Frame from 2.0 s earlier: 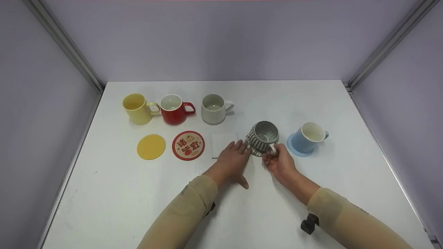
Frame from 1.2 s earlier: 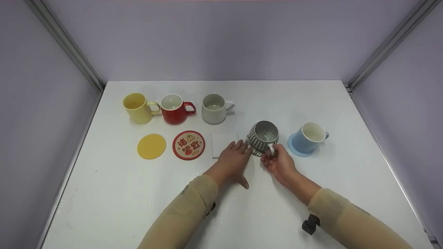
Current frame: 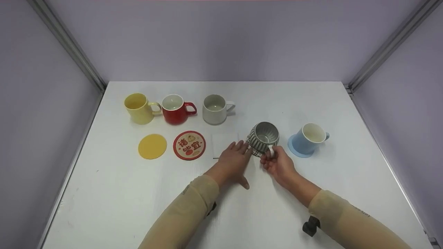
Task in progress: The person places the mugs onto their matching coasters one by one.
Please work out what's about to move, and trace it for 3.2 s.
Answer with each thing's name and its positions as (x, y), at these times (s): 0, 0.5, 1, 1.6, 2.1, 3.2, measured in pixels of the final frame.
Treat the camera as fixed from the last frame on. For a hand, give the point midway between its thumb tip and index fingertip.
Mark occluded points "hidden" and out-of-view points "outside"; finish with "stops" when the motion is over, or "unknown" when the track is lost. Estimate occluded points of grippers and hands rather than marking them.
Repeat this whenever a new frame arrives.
right hand: (269, 150) (269, 151) (269, 152) (270, 151) (290, 145) (243, 85)

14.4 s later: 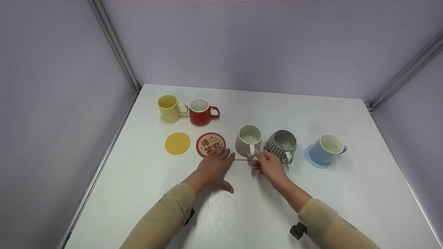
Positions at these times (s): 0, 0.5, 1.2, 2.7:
left hand: (233, 172) (208, 160) (191, 148) (214, 113)
right hand: (254, 153) (243, 173) (213, 170) (211, 175)

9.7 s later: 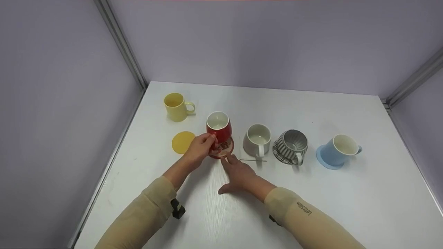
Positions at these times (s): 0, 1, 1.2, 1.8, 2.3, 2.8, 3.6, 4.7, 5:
red mug: (219, 127) (218, 133) (219, 134) stops
left hand: (215, 139) (216, 145) (217, 146) (217, 148) stops

